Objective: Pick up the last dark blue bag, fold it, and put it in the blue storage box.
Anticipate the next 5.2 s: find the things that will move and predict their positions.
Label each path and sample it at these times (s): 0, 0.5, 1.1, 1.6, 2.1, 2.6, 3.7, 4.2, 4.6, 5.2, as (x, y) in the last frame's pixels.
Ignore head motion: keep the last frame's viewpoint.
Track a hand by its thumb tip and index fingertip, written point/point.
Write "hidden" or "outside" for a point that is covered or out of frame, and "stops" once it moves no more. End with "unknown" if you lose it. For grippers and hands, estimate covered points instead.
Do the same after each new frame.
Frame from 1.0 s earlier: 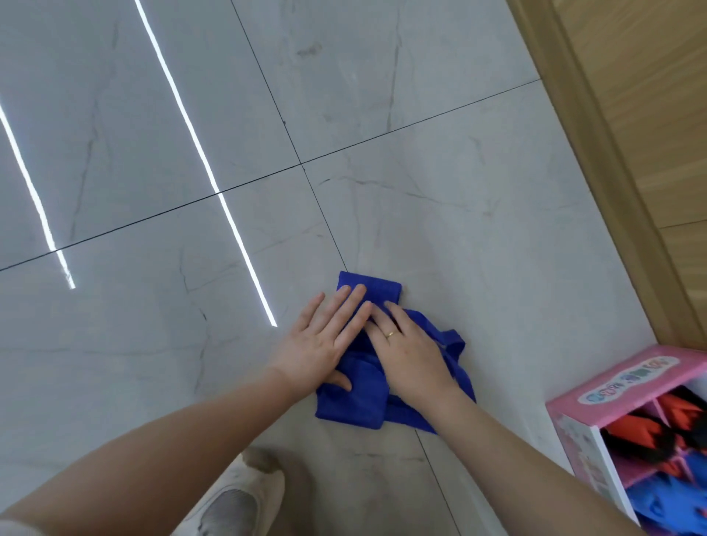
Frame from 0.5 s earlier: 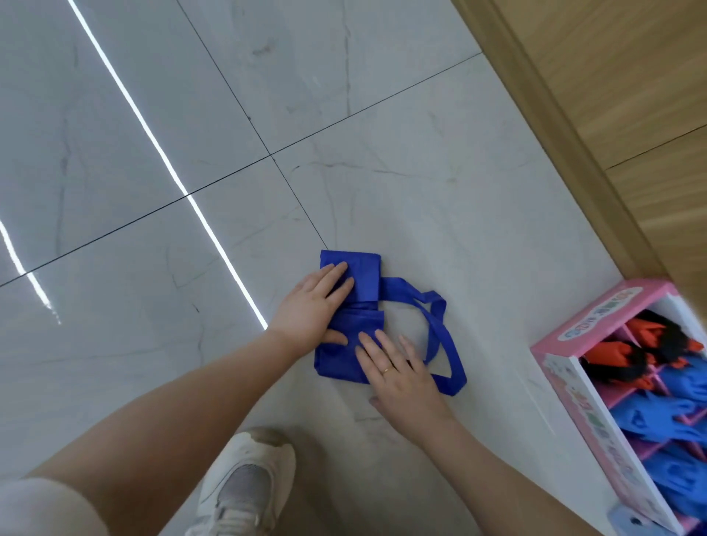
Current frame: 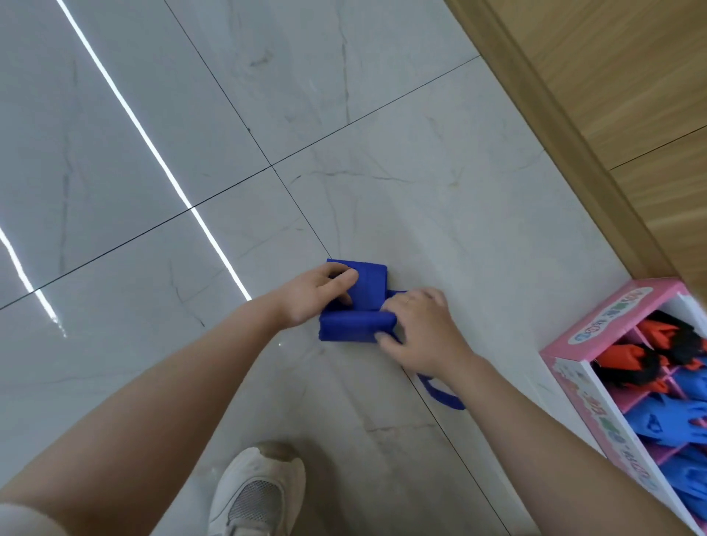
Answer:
dark blue fabric bag: (357, 304) (366, 304) (384, 334) (380, 311) (620, 338) outside outside outside outside outside
left hand: (366, 278)/(358, 279) (369, 300)/(366, 255) (382, 347)/(391, 311) (348, 319)/(384, 261) (600, 249)/(624, 203) outside outside outside outside outside
right hand: (380, 330)/(385, 321) (371, 285)/(392, 262) (389, 344)/(391, 328) (513, 296)/(519, 310) outside outside outside outside outside outside

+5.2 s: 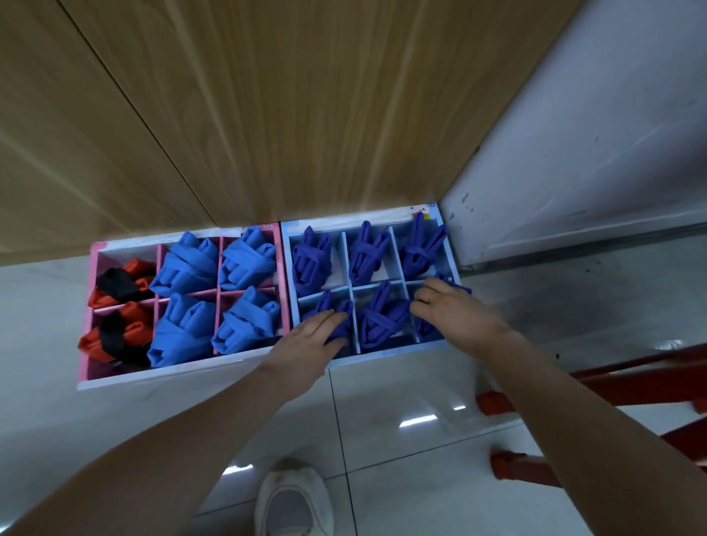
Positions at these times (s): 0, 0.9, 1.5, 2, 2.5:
left hand: (305, 396)/(330, 352) (373, 349)/(381, 315) (369, 345)/(400, 312) (297, 400)/(336, 338) (241, 373)/(250, 315)
right hand: (440, 315)/(412, 305) (420, 321)/(429, 293) (425, 300)/(449, 274) (421, 352)/(419, 306) (387, 364)/(361, 323)

